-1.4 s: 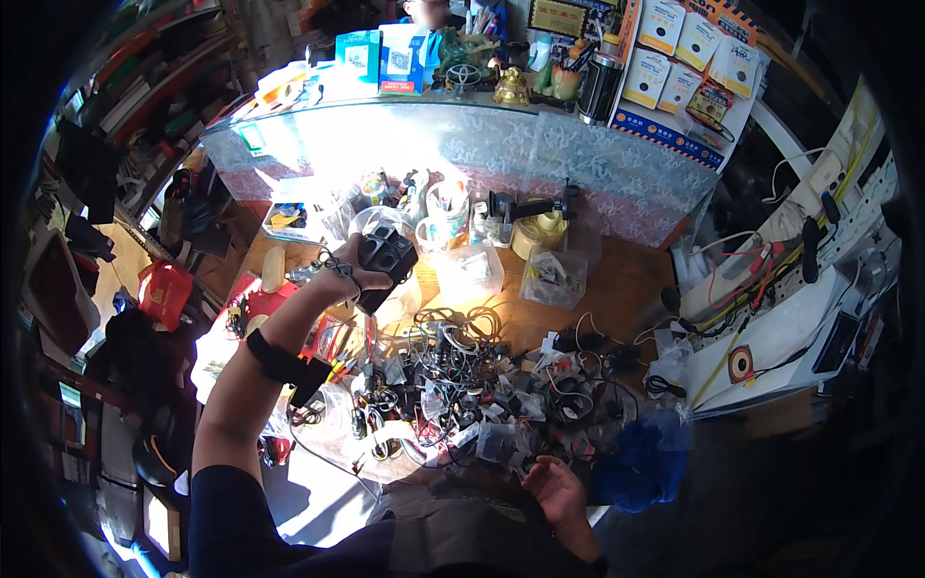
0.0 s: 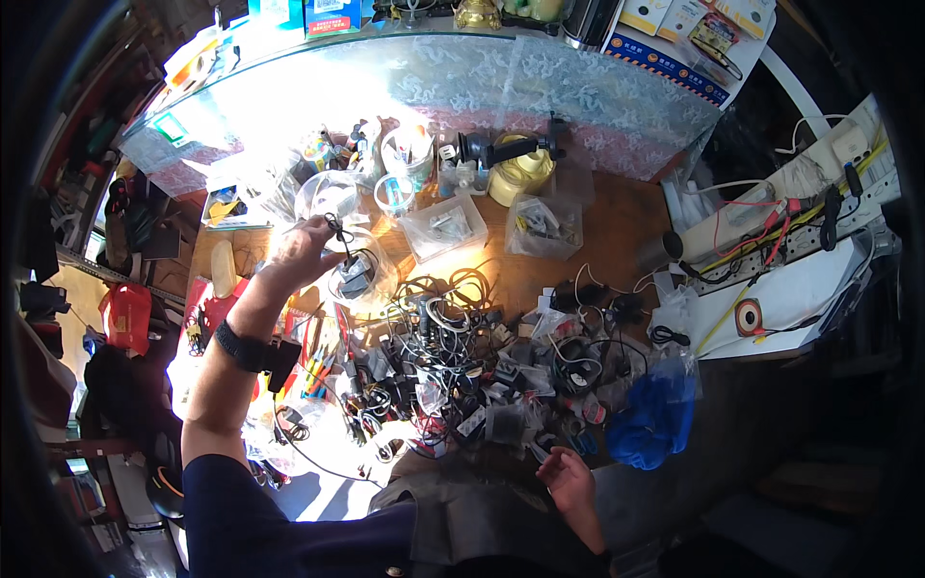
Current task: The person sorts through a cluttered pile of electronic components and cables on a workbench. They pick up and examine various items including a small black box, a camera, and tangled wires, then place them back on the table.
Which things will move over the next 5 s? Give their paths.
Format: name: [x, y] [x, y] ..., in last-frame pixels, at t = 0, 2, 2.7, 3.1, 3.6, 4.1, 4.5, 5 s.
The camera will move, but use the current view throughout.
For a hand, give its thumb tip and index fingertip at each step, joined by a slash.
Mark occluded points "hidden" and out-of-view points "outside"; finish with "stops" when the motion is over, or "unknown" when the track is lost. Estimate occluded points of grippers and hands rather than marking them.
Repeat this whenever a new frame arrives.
blue cloth: [650, 419] [655, 422] [686, 418] [665, 434] stops
black power adapter with bundled cord: [624, 308] [624, 308] [624, 308] [624, 308] [624, 304] [680, 291] [517, 404] [347, 270]
left hand: [340, 258]/[337, 231] [568, 556]/[516, 465] [522, 464]/[521, 452] [516, 463]/[514, 456] [513, 452]/[510, 445] [518, 439]/[512, 425] [523, 397]/[507, 375] [332, 270]/[316, 279]
right hand: [566, 457]/[556, 449] [635, 434]/[656, 414] [678, 422]/[691, 406] [626, 349]/[631, 332] [625, 320]/[631, 311] [710, 301]/[704, 293] [543, 409]/[538, 395] [616, 414]/[607, 410]

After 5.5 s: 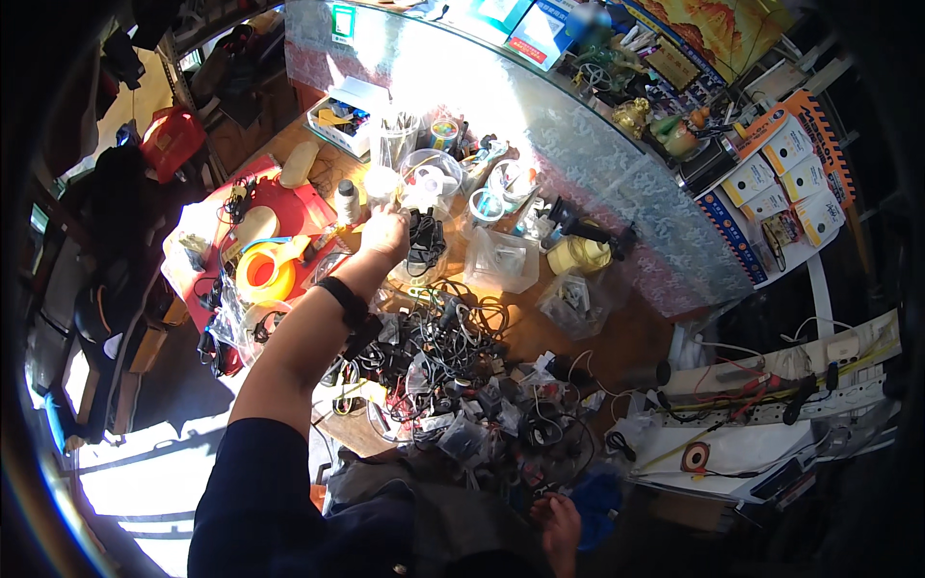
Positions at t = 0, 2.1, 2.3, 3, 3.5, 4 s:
black power adapter with bundled cord: [267, 327] [280, 327] [331, 275] [432, 231] [423, 229] [423, 229]
left hand: [400, 232]/[399, 226] [261, 319]/[259, 315] [305, 272]/[291, 271] [419, 244]/[428, 238] [378, 365]/[379, 347] [388, 340]/[392, 306]
right hand: [555, 501]/[549, 496] [531, 493]/[524, 488] [525, 491]/[519, 487] [528, 501]/[521, 497] [519, 488]/[511, 484] [526, 495]/[519, 490]

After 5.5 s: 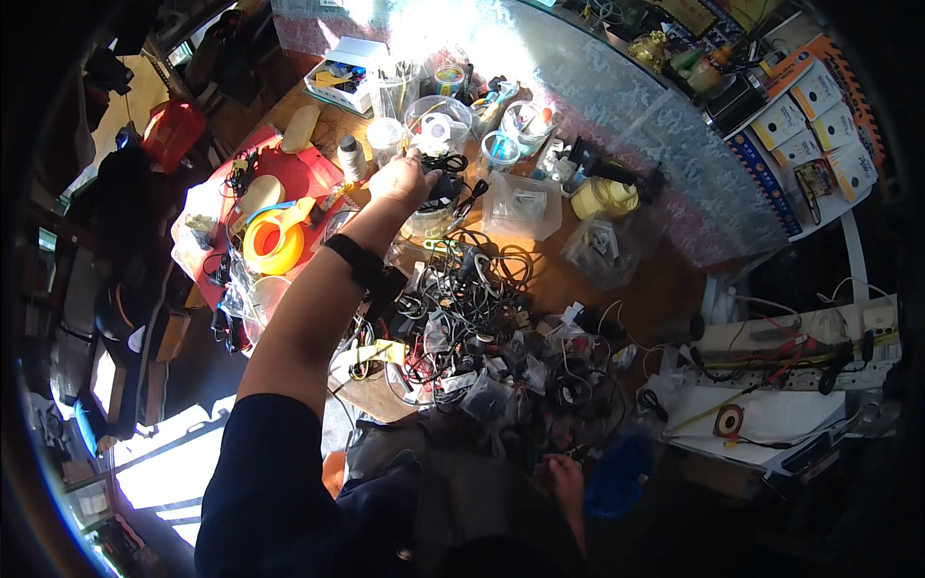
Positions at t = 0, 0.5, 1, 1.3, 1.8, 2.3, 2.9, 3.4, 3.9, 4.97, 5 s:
long black cable with car charger plug: hidden hidden hidden hidden [446, 277] [508, 298] [617, 355] [766, 321] [775, 327] [609, 379] [601, 373]
left hand: [439, 174]/[415, 161] outside outside [442, 576]/[464, 573] [438, 318]/[441, 301] [517, 270]/[503, 273] [688, 363]/[655, 363] [510, 348]/[525, 338] [699, 356]/[696, 327] [592, 353]/[605, 350] [585, 347]/[599, 343]
right hand: [554, 461]/[547, 457] [548, 458]/[542, 454] [543, 459]/[537, 455] [546, 464]/[540, 460] [551, 465]/[544, 460] [551, 461]/[544, 457] [587, 369]/[584, 364] [871, 374]/[857, 372] [846, 402]/[825, 379] [617, 395]/[615, 380] [614, 396]/[610, 387]

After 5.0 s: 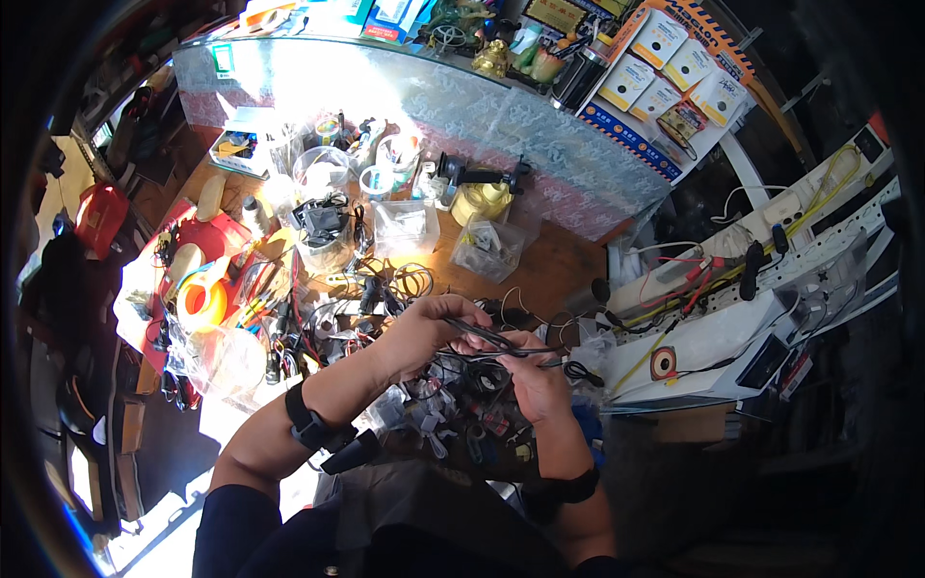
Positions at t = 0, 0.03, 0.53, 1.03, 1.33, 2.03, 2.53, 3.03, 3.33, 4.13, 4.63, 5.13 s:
long black cable with car charger plug: [494, 341] [486, 338] [471, 350] [475, 356] [482, 353] [519, 401] [486, 381] [649, 385] [608, 379] [509, 354] [462, 359] [460, 333]
left hand: [469, 321]/[482, 316] [462, 318]/[475, 312] [429, 338]/[427, 332] [398, 328]/[389, 329] [379, 317]/[359, 322] [463, 408]/[469, 368] [310, 218]/[330, 241] [354, 295]/[342, 256] [555, 423]/[558, 403] [263, 262]/[277, 260] [269, 215]/[299, 211] outside/[448, 2]
right hand: [508, 353]/[502, 341] [507, 356]/[500, 349] [530, 364]/[527, 366] [583, 365]/[560, 377] [620, 373]/[605, 371] [572, 392]/[583, 381] [729, 385]/[700, 419] [786, 361]/[761, 404] [767, 348]/[729, 405] [840, 388]/[825, 414] [827, 370]/[811, 403] [630, 353]/[633, 352]

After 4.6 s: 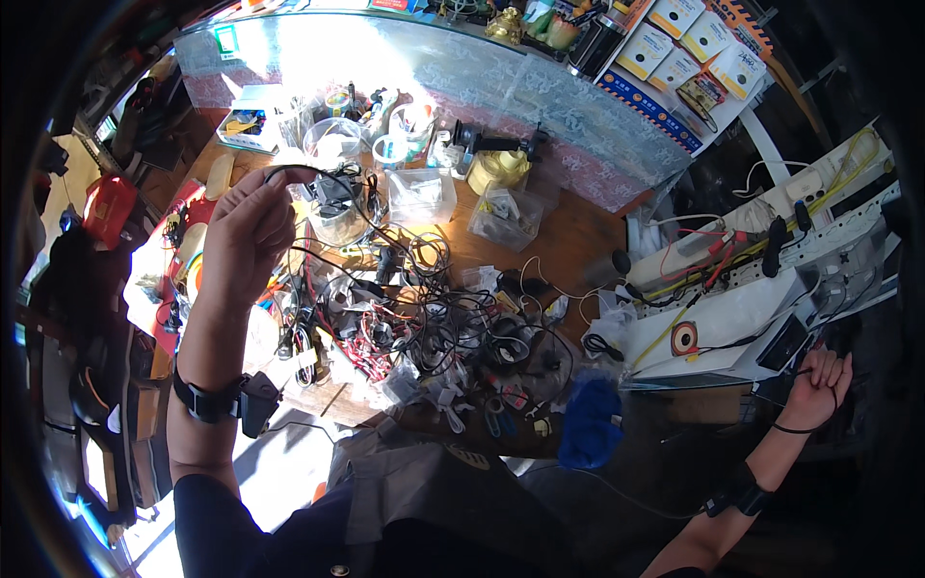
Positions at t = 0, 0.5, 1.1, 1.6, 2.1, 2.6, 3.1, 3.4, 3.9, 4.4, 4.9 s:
long black cable with car charger plug: [484, 325] [481, 299] [559, 248] [555, 286] [545, 324] [658, 358] [668, 374] [671, 386] [635, 286] [492, 336] [475, 344]
left hand: [276, 179]/[308, 174] outside [410, 136]/[437, 92] [387, 239]/[392, 262] [249, 234]/[258, 250] [365, 236]/[355, 203] [520, 348]/[522, 339] [556, 380]/[563, 365] [464, 236]/[451, 235] [489, 306]/[502, 321] [463, 342]/[464, 337]
right hand: [848, 355]/[832, 388] [652, 326]/[655, 325] [651, 182]/[614, 204] [794, 262]/[773, 278] [843, 376]/[835, 372] unknown

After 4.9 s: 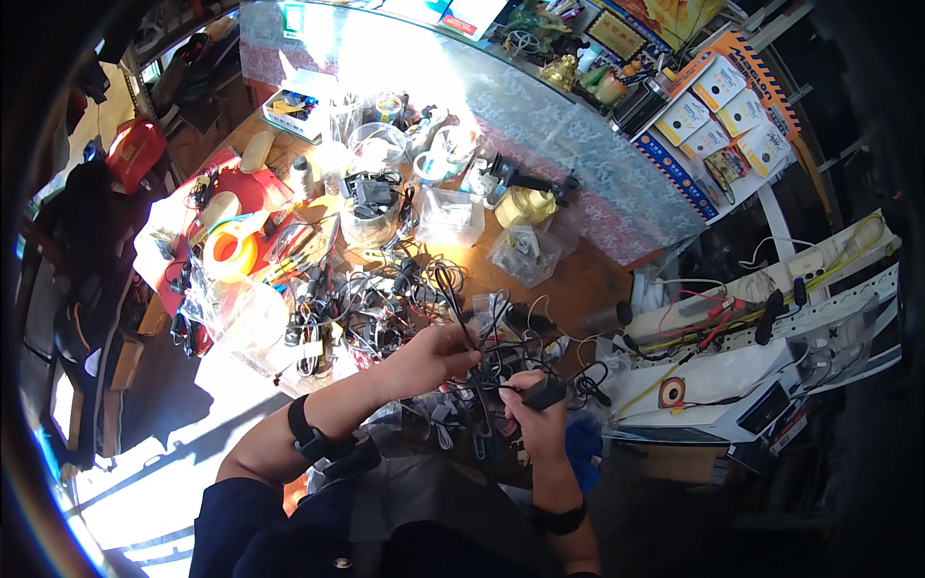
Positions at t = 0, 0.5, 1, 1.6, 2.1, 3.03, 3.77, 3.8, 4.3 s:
long black cable with car charger plug: [488, 364] [499, 356] [552, 320] [523, 325] [483, 368] hidden hidden hidden hidden
left hand: [479, 361]/[479, 356] [353, 265]/[358, 272] [331, 178]/[334, 184] [416, 182]/[418, 184] [234, 418]/[236, 407] [332, 511]/[327, 503] [326, 508]/[319, 500] [326, 508]/[320, 500] [317, 499]/[311, 491]
right hand: [504, 392]/[508, 391] [656, 397]/[653, 398] [777, 393]/[776, 378] [675, 372]/[677, 350] [513, 415]/[513, 406] [507, 429]/[511, 410] [502, 436]/[506, 427] [500, 435]/[505, 426] [494, 440]/[498, 427]

